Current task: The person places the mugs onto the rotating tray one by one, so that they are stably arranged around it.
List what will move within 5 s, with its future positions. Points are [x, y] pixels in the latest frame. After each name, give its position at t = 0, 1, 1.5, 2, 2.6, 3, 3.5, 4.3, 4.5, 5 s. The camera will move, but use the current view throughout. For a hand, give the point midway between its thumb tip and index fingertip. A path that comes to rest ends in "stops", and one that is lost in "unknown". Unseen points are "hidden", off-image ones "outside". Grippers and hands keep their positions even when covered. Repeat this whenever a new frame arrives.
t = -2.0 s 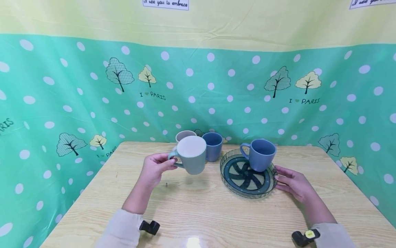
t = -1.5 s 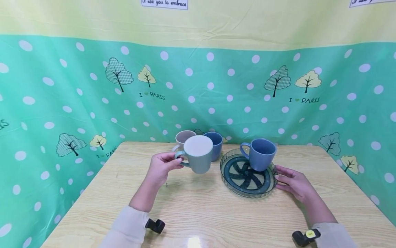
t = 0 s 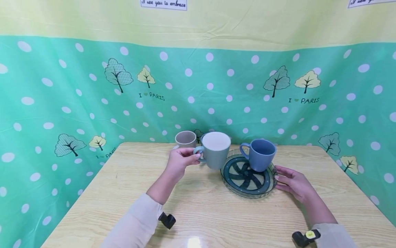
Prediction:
pale green mug with white inside: [216, 150] [229, 151] [234, 153] [238, 157] [236, 154] [236, 151] [237, 151] [239, 150] stops
left hand: [197, 154] [213, 157] [220, 159] [223, 163] [222, 161] [222, 157] [220, 155] [213, 162] [212, 162] [208, 164]

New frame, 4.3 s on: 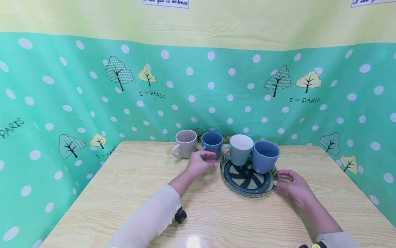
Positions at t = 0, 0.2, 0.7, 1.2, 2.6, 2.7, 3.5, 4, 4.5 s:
left hand: [214, 161] [213, 162] [209, 163] [204, 161] [180, 154] [179, 154] [170, 151] stops
right hand: [275, 179] [275, 179] [280, 176] [279, 172] [276, 174] [276, 174] [277, 177] stops

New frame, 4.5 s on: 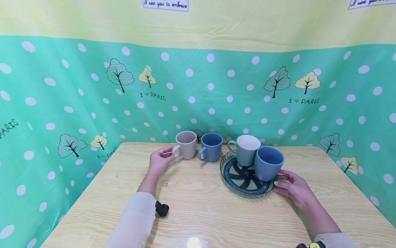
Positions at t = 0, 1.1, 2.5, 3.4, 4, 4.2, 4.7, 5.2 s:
beige mug: [186, 145] [186, 145] [179, 148] [182, 147] [186, 149] [188, 149] [193, 149] [198, 150]
left hand: [172, 152] [172, 153] [165, 158] [166, 158] [169, 159] [170, 159] [174, 158] [179, 158]

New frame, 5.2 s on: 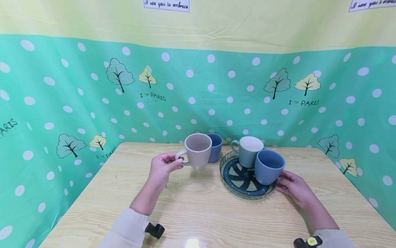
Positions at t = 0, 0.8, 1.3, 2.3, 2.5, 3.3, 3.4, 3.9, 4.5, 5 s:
beige mug: [198, 151] [210, 152] [215, 152] [223, 151] [226, 150] [231, 154] [231, 156] [234, 159] [233, 156] [233, 156]
left hand: [179, 159] [190, 159] [195, 158] [206, 158] [209, 158] [217, 161] [217, 163] [219, 168] stops

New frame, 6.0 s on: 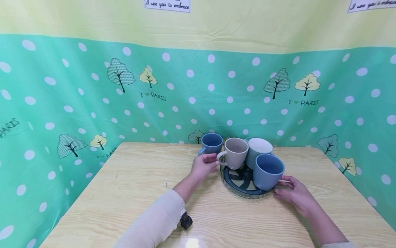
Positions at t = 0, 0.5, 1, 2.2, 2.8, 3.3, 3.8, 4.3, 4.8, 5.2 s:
pale green mug with white inside: [259, 150] [259, 150] [259, 150] [259, 150] [260, 151] [262, 151] [264, 151] [266, 153] [268, 154] [269, 154]
beige mug: [236, 153] [236, 153] [236, 153] [236, 153] [237, 152] [238, 151] [239, 151] [241, 151] stops
large blue mug: [269, 172] [269, 172] [269, 172] [269, 172] [268, 173] [266, 174] [266, 175] [264, 175] stops
left hand: [216, 160] [210, 161] [205, 158] [200, 153] [200, 153] [201, 154] [201, 156] [200, 157] stops
right hand: [277, 185] [280, 183] [279, 175] [274, 170] [275, 171] [276, 173] [276, 176] [276, 177] [275, 180] [278, 177]

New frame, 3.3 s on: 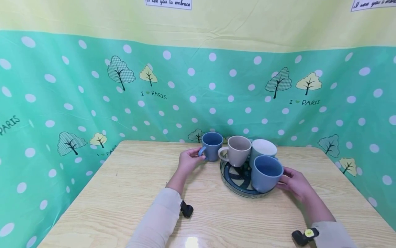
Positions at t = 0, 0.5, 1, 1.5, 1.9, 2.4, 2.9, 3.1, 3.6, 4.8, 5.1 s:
pale green mug with white inside: [263, 150] [265, 151] [267, 152] [268, 153] [269, 154] [270, 154] [270, 156] stops
beige mug: [239, 151] [240, 151] [241, 151] [243, 150] [244, 149] [245, 150] [246, 149] [247, 149] stops
small blue mug: [212, 146] [212, 146] [211, 147] [210, 148] [209, 148] [208, 149] [208, 151] [208, 151] [208, 149] [218, 149] [224, 151]
large blue mug: [267, 174] [266, 174] [264, 175] [262, 176] [261, 176] [260, 176] [258, 176] stops
left hand: [201, 153] [202, 155] [201, 156] [199, 157] [198, 158] [196, 158] [196, 160] [195, 160] [195, 159] [206, 160] [210, 161]

